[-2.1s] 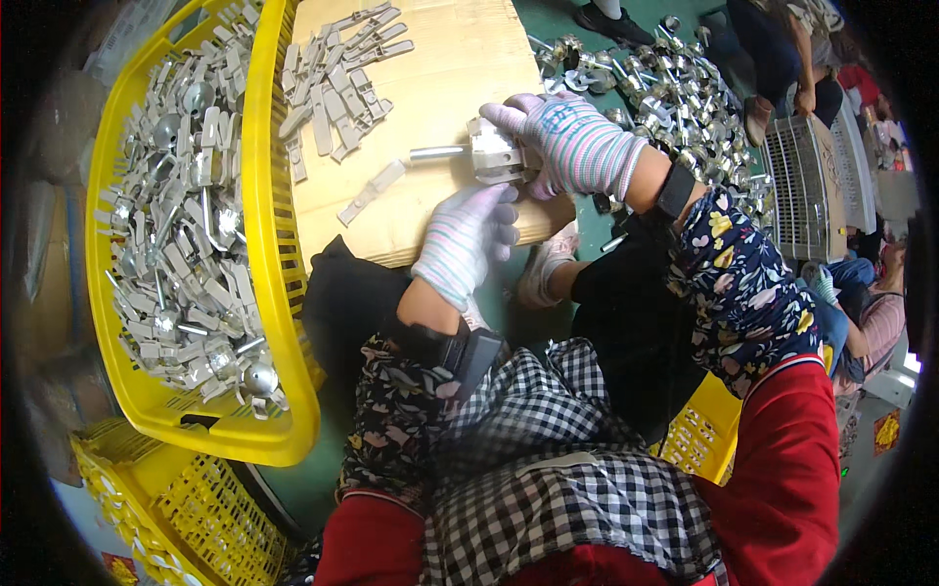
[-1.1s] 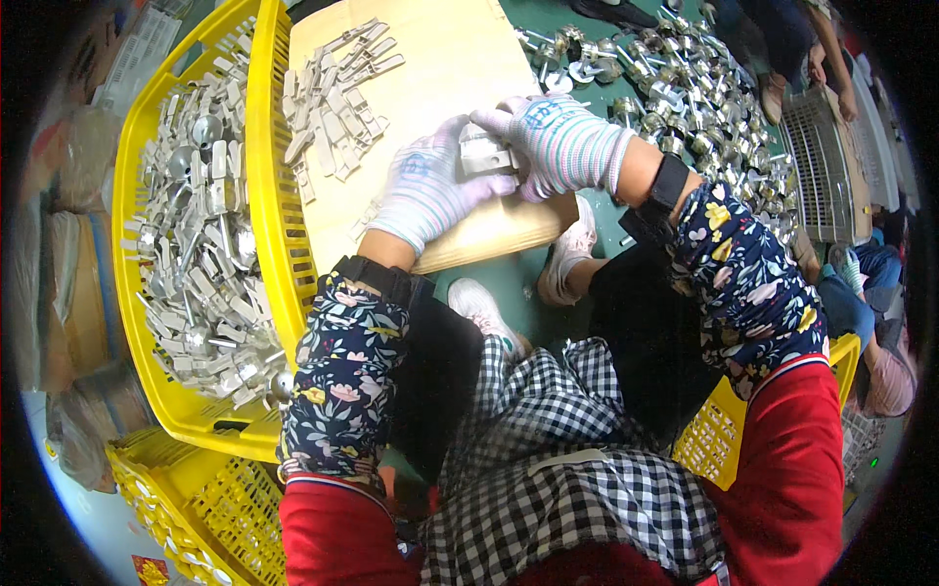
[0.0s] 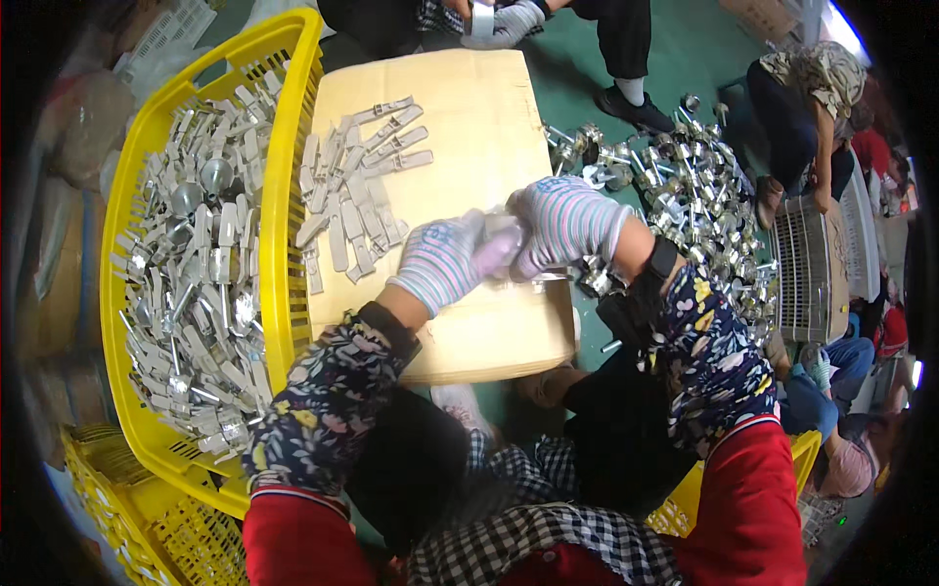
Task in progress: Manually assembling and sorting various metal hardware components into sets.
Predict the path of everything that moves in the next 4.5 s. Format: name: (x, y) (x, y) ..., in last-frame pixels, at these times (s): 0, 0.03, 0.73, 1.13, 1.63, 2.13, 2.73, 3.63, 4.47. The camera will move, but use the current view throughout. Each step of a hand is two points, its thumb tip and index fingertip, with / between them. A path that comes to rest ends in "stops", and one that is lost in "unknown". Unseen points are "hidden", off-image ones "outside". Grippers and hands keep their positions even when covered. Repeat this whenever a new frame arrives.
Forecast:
metal hub with stem and gray strips around it: (508, 246) (505, 244) (488, 171) (492, 146) (489, 137) (485, 133) (488, 106) (488, 103) (480, 349)
left hand: (496, 242)/(486, 227) (492, 242)/(488, 223) (478, 151)/(468, 156) (487, 112)/(474, 135) (480, 105)/(470, 129) (473, 97)/(465, 129) (492, 77)/(482, 91) (486, 79)/(475, 85) (441, 451)/(437, 411)
right hand: (525, 273)/(536, 229) (525, 271)/(536, 229) (506, 201)/(513, 153) (510, 169)/(510, 141) (504, 154)/(516, 136) (505, 155)/(504, 117) (507, 121)/(510, 92) (506, 121)/(507, 96) (762, 407)/(583, 321)

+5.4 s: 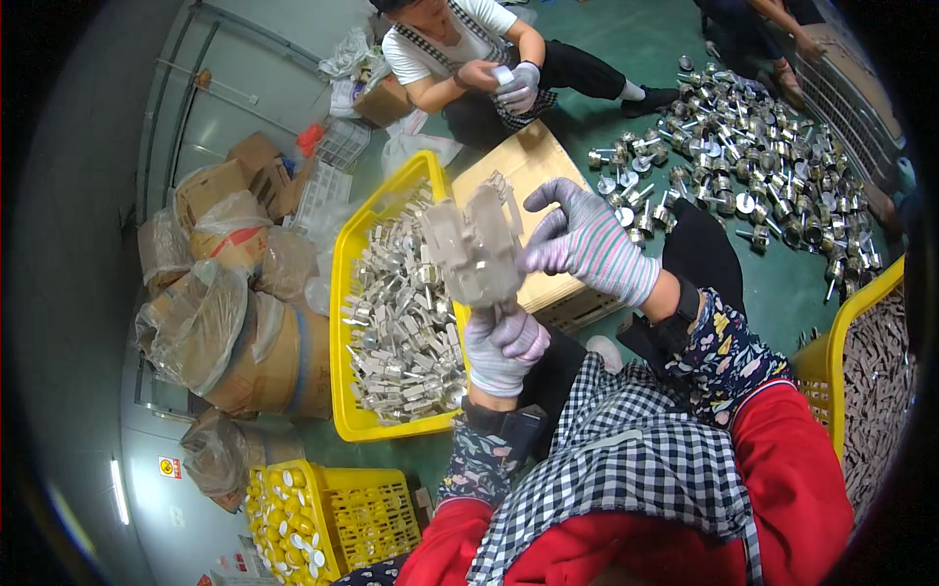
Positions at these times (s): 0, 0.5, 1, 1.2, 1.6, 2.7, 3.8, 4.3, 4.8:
metal hub with stem and gray strips around it: (478, 252) (523, 229) (576, 246) (562, 243) (537, 250) hidden hidden hidden hidden
left hand: (473, 307)/(509, 301) (534, 284)/(545, 285) (566, 289)/(581, 271) (576, 281)/(572, 259) (526, 283)/(569, 287) (371, 264)/(376, 273) (507, 118)/(525, 134) (558, 193)/(568, 203) (618, 279)/(627, 280)
right hand: (523, 259)/(535, 208) (530, 262)/(503, 232) (556, 303)/(557, 227) (563, 260)/(558, 232) (561, 231)/(538, 249) (564, 305)/(566, 296) (697, 246)/(697, 244) (693, 248)/(692, 238) (589, 285)/(592, 272)

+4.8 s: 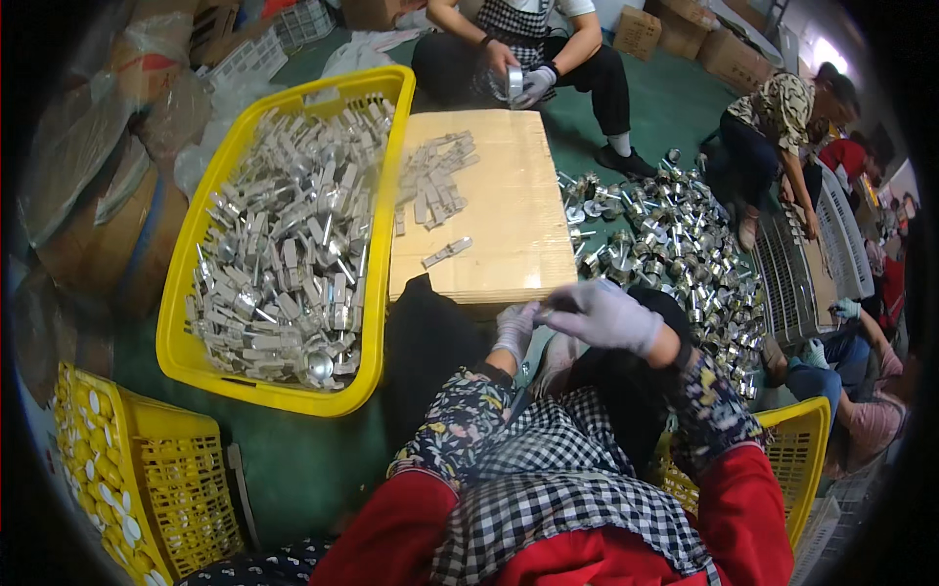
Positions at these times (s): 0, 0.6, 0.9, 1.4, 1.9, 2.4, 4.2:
gray strip with metal clip: (446, 252) (471, 265) (545, 244) (570, 266) (562, 251) (549, 269) hidden
bunch of gray clip strips: (433, 179) (433, 179) (433, 179) (433, 179) (433, 179) (433, 179) (450, 196)
left hand: (538, 304)/(544, 308) (531, 317)/(545, 310) (549, 304)/(553, 312) (542, 303)/(544, 312) (546, 305)/(550, 316) (549, 309)/(554, 321) (573, 347)/(568, 348)
right hand: (564, 313)/(563, 298) (475, 262)/(477, 257) (563, 252)/(551, 244) (584, 267)/(578, 266) (576, 254)/(574, 257) (564, 264)/(565, 270) (435, 185)/(453, 147)

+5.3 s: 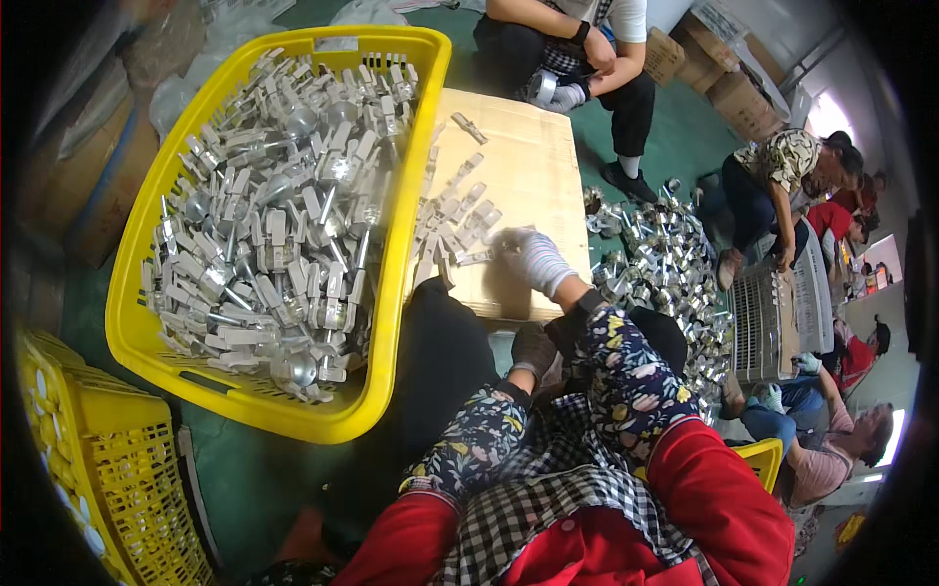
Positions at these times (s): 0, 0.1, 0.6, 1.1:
gray strip with metal clip: (474, 258) (474, 258) (465, 269) (562, 260)
right hand: (505, 242)/(503, 232) (498, 252)/(497, 244) (490, 273)/(488, 267) (584, 263)/(581, 262)

